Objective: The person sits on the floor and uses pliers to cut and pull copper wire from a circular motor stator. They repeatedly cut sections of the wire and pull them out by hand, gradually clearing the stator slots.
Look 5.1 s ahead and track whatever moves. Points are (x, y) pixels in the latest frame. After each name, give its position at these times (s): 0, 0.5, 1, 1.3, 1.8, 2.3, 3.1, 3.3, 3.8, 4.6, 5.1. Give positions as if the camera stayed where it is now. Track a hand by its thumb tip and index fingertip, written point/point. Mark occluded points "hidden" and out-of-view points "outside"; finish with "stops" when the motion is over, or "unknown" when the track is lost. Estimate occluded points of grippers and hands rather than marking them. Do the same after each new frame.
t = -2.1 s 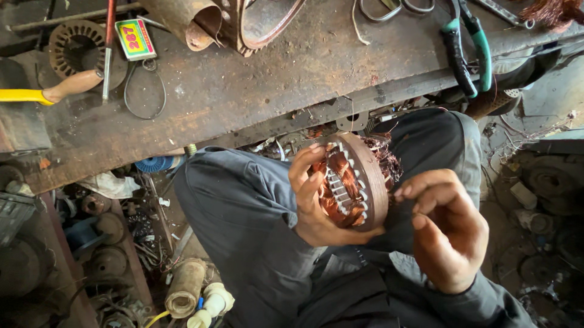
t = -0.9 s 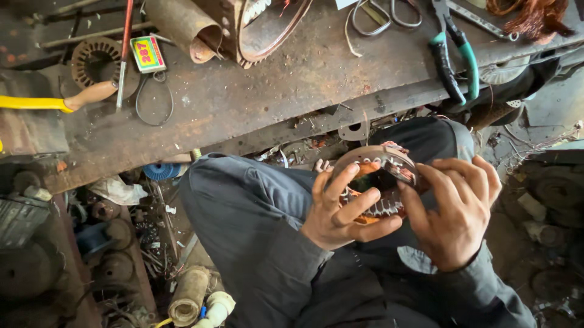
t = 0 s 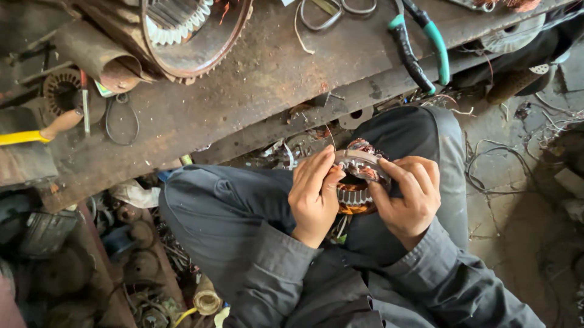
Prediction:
copper-wound motor stator: (358, 180) (346, 182) (339, 163) (319, 168) (284, 170) (268, 167) (275, 153) (270, 162) (241, 172) (240, 194) (274, 181)
green-handled cutting pliers: (416, 36) (416, 36) (416, 36) (416, 36) (416, 36) (416, 36) (470, 30) (523, 129) (329, 226) (321, 204) (353, 230)
left hand: (339, 168)/(331, 152) (318, 163)/(319, 145) (288, 180)/(299, 166) (283, 198)/(298, 169) (236, 183)/(257, 159) (215, 189)/(240, 163) (234, 172)/(256, 163) (228, 185)/(253, 168) (197, 201)/(222, 179) (212, 249)/(227, 212) (215, 186)/(241, 175)
right hand: (376, 179)/(385, 161) (372, 172)/(379, 159) (370, 157)/(374, 150) (345, 167)/(344, 162) (320, 192)/(323, 179) (372, 140)/(375, 137) (475, 68)/(487, 63) (581, 128)/(543, 137) (342, 236)/(326, 209) (338, 228)/(324, 199) (370, 251)/(348, 246)

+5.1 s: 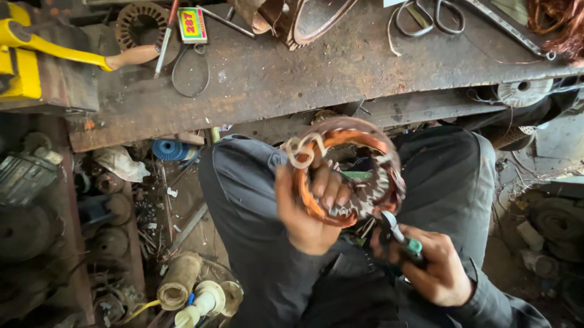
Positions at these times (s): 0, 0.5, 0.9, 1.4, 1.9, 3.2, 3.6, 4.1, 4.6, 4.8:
copper-wound motor stator: (347, 171) (359, 159) (341, 147) (320, 149) (322, 147) (319, 159) (323, 162) (358, 175) (328, 161) (323, 162)
green-handled cutting pliers: (401, 239) (383, 256) (383, 209) (363, 199) (356, 192) (359, 188) (362, 197) (387, 250) (394, 209) (361, 200)
left hand: (280, 163)/(315, 158) (317, 133)/(341, 150) (290, 148)/(312, 148) (268, 162)/(292, 154) (277, 161)/(294, 139) (282, 177)/(295, 148) (281, 165)/(299, 149) (315, 148)/(343, 161) (282, 165)/(306, 153) (281, 172)/(300, 146)
right hand: (409, 264)/(392, 254) (395, 281)/(401, 278) (391, 237)/(373, 207) (386, 235)/(378, 195) (377, 218)/(370, 207) (373, 211)/(376, 184) (372, 216)/(365, 207) (406, 271)/(398, 270) (405, 237)/(392, 209) (384, 231)/(379, 200)

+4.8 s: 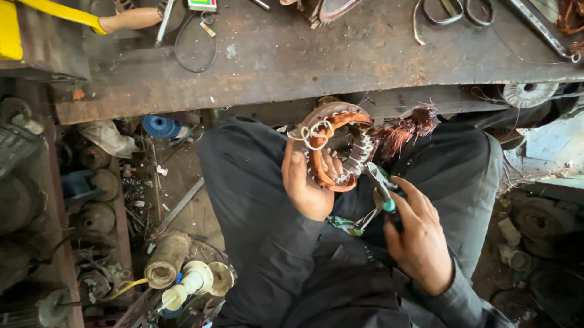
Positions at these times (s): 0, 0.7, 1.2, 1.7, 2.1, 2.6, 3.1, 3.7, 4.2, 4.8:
copper-wound motor stator: (337, 146) (352, 158) (338, 150) (337, 162) (239, 195) (221, 187) (223, 164) (240, 125) (247, 128) (244, 140)
green-handled cutting pliers: (383, 189) (417, 225) (433, 232) (441, 257) stops
left hand: (292, 154)/(312, 128) (302, 136)/(329, 138) (292, 150)/(313, 135) (307, 190)/(309, 159) (203, 221)/(216, 190) (214, 172)/(162, 155) (198, 131)/(163, 119) (222, 83)/(191, 77) (226, 92)/(200, 87) (216, 107)/(197, 103)
right hand: (390, 222)/(388, 190) (440, 245)/(429, 244) (450, 272)/(440, 238) (458, 171)/(430, 169) (305, 181)/(303, 165) (267, 236)/(263, 214) (282, 198)/(285, 170) (269, 184)/(270, 165) (257, 163)/(268, 176) (263, 211)/(270, 203)

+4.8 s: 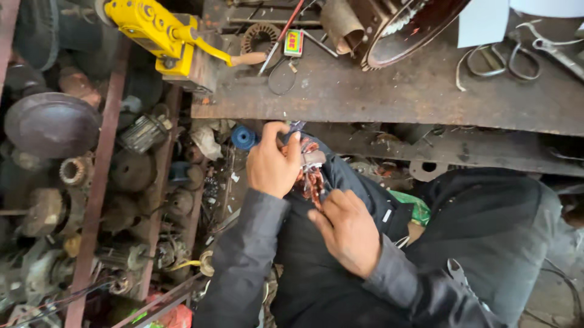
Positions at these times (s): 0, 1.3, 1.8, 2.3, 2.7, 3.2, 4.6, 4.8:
copper-wound motor stator: (310, 160) (300, 157) (298, 154) (311, 160) (366, 186) (389, 194) (465, 192) (488, 171)
left hand: (295, 133)/(283, 129) (297, 120)/(278, 106) (303, 155)/(278, 129) (301, 170)/(284, 139) (354, 204)/(348, 173) (372, 210)/(373, 173) (447, 184)/(438, 162) (455, 164)/(447, 145)
right hand: (313, 214)/(319, 210) (366, 274)/(367, 276) (463, 313)/(488, 326) (388, 237)/(401, 227) (384, 209)/(374, 206) (414, 238)/(405, 229) outside outside

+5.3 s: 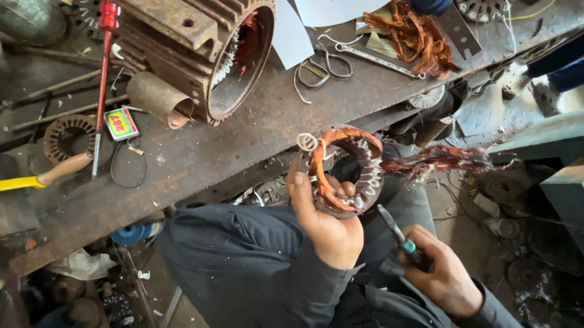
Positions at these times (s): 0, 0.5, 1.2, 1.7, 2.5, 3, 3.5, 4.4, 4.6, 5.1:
copper-wound motor stator: (344, 171) (334, 178) (342, 168) (317, 171) (318, 176) (318, 181) (329, 180) (338, 179) (327, 183) (336, 182)
green-handled cutting pliers: (401, 237) (389, 196) (408, 230) (507, 67) (377, 190) (368, 190) (377, 200) (376, 209) (379, 205) (380, 202)
cut bundle of copper wire: (452, 160) (440, 155) (463, 171) (522, 13) (394, 33) stops
left hand: (297, 179)/(302, 153) (289, 199)/(287, 168) (294, 168)/(315, 172) (273, 177)/(291, 168) (275, 188)/(288, 168) (282, 199)/(280, 173) (292, 194)/(288, 163) (296, 184)/(288, 168) (296, 193)/(286, 172) (305, 191)/(294, 172)
right hand: (409, 273)/(399, 254) (397, 228)/(400, 191) (414, 244)/(409, 243) (492, 97)/(485, 90) (395, 210)/(393, 181) (384, 209)/(383, 182) (385, 213)/(379, 209) (383, 216)/(383, 200) (388, 222)/(391, 195) (392, 216)/(394, 184)

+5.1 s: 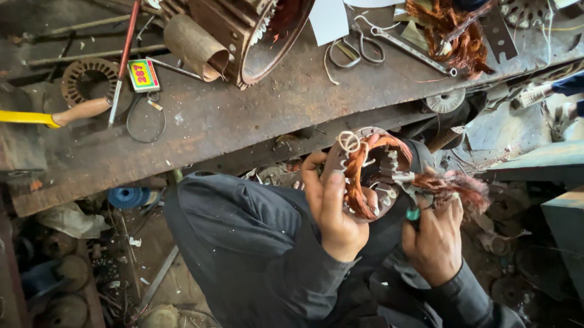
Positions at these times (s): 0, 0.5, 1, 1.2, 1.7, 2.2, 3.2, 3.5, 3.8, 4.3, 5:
copper-wound motor stator: (370, 173) (404, 202) (375, 202) (367, 181) (355, 166) (340, 207) (343, 232) (394, 266) (395, 297) (374, 272) (392, 257)
green-handled cutting pliers: (412, 202) (444, 248) (403, 258) (391, 223) (381, 196) (415, 219) (412, 245) (430, 264) (420, 268) (430, 272) (444, 245)
left hand: (336, 177)/(325, 155) (318, 185)/(334, 145) (346, 166)/(365, 151) (354, 162)/(350, 144) (328, 167)/(323, 140) (280, 181)/(318, 180) (306, 225)/(339, 216) (376, 327)/(398, 311) outside (354, 312)/(374, 281) (372, 290)/(386, 262)
right hand: (409, 222)/(419, 190) (422, 258)/(411, 232) (393, 281)/(381, 274) (383, 245)/(368, 235) (373, 213)/(373, 197) (404, 247)/(395, 231) (424, 272)/(409, 235) (419, 274)/(404, 248) (403, 278)/(393, 256) (418, 266)/(411, 252) (435, 265)/(423, 231)

